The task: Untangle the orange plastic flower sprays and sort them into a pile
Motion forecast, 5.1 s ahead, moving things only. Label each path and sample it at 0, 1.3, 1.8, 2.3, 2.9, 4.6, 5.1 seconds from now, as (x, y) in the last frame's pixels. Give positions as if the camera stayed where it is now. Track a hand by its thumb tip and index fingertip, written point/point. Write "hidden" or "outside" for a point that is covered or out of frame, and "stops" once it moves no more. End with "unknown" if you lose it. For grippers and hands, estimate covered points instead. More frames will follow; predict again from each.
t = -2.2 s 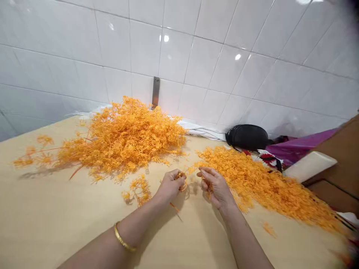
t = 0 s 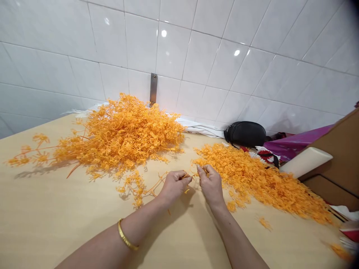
orange plastic flower spray: (151, 191) (160, 197) (176, 218) (176, 218) (168, 214) hidden (181, 229)
left hand: (194, 179)/(188, 186) (199, 204)/(193, 205) (177, 231)/(178, 242) (152, 237)/(148, 252) (161, 206)/(159, 210) unknown

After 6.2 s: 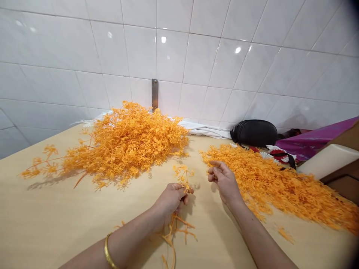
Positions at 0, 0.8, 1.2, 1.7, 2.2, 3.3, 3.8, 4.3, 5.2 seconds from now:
orange plastic flower spray: (175, 218) (175, 220) (172, 219) (170, 219) (168, 221) (170, 224) (168, 224) (167, 228) (160, 232)
left hand: (191, 190)/(194, 194) (189, 192)/(194, 197) (186, 190)/(189, 191) (186, 187)/(186, 191) (185, 181)/(186, 193) (196, 190)/(195, 197) (191, 188)/(190, 189) (185, 184)/(185, 189) (189, 189)/(187, 197)
right hand: (214, 165)/(213, 165) (224, 162)/(223, 165) (194, 179)/(195, 179) (193, 177)/(193, 185) (191, 178)/(195, 187) (191, 177)/(190, 179) (188, 179)/(190, 186) (187, 186)/(188, 181) (202, 171)/(197, 171)

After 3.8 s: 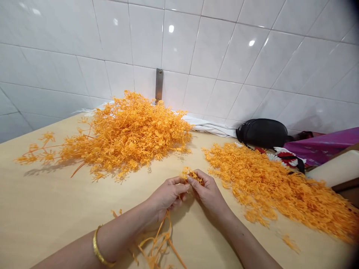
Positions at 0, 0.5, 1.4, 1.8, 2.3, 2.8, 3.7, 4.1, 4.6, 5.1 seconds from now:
orange plastic flower spray: (165, 224) (163, 228) (156, 231) (154, 231) (153, 233) (153, 232) (158, 238) (157, 234) (146, 245) (157, 244)
left hand: (192, 186)/(191, 187) (186, 182)/(185, 187) (190, 187)/(187, 196) (188, 187)/(185, 194) (187, 190)/(190, 195) (191, 186)/(185, 198) (192, 182)/(187, 194) (194, 191)/(186, 204) (195, 200)/(186, 209) (196, 198)/(189, 211)
right hand: (189, 177)/(191, 184) (188, 184)/(189, 179) (205, 169)/(200, 169) (209, 166)/(213, 174) (198, 174)/(190, 172) (195, 179)/(190, 185) (196, 172)/(200, 181) (206, 169)/(210, 167) (188, 182)/(180, 181) (204, 169)/(207, 168)

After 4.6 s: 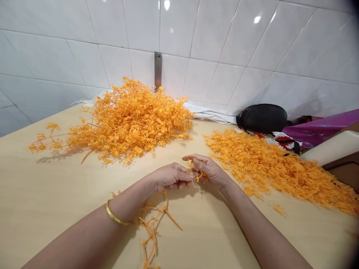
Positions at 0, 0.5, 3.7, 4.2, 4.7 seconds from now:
orange plastic flower spray: (158, 213) (167, 212) hidden hidden hidden
right hand: (193, 162)/(185, 162) (206, 153)/(209, 152) unknown

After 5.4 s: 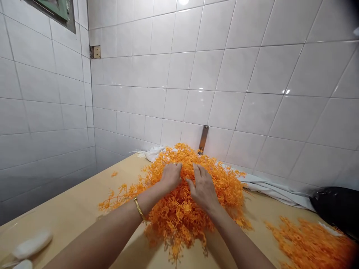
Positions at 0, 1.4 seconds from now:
left hand: (178, 170)/(180, 171) (183, 226)/(184, 205)
right hand: (189, 181)/(192, 167) (239, 181)/(245, 184)

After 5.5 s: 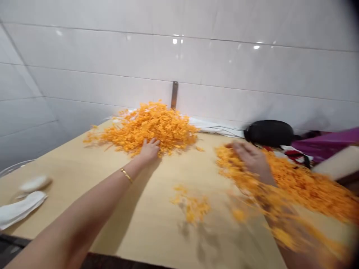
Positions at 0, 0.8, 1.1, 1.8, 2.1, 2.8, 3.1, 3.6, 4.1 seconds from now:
orange plastic flower spray: (252, 198) (208, 209) (209, 206) (207, 196) (200, 195) (201, 196) (201, 196) (205, 196) (210, 194)
left hand: (157, 153)/(160, 153) (181, 184)/(168, 190) (199, 171)/(196, 173) (201, 164)/(197, 160) (201, 167)/(198, 165) (198, 164)/(195, 164) (199, 164)/(196, 165) (209, 169)/(203, 172) (207, 181)/(210, 182)
right hand: (232, 145)/(225, 148) (204, 180)/(203, 171) (213, 164)/(212, 172) (213, 156)/(214, 159) (213, 156)/(211, 160) (218, 160)/(218, 156) (208, 164)/(207, 166) (218, 154)/(218, 160) (197, 155)/(191, 153)

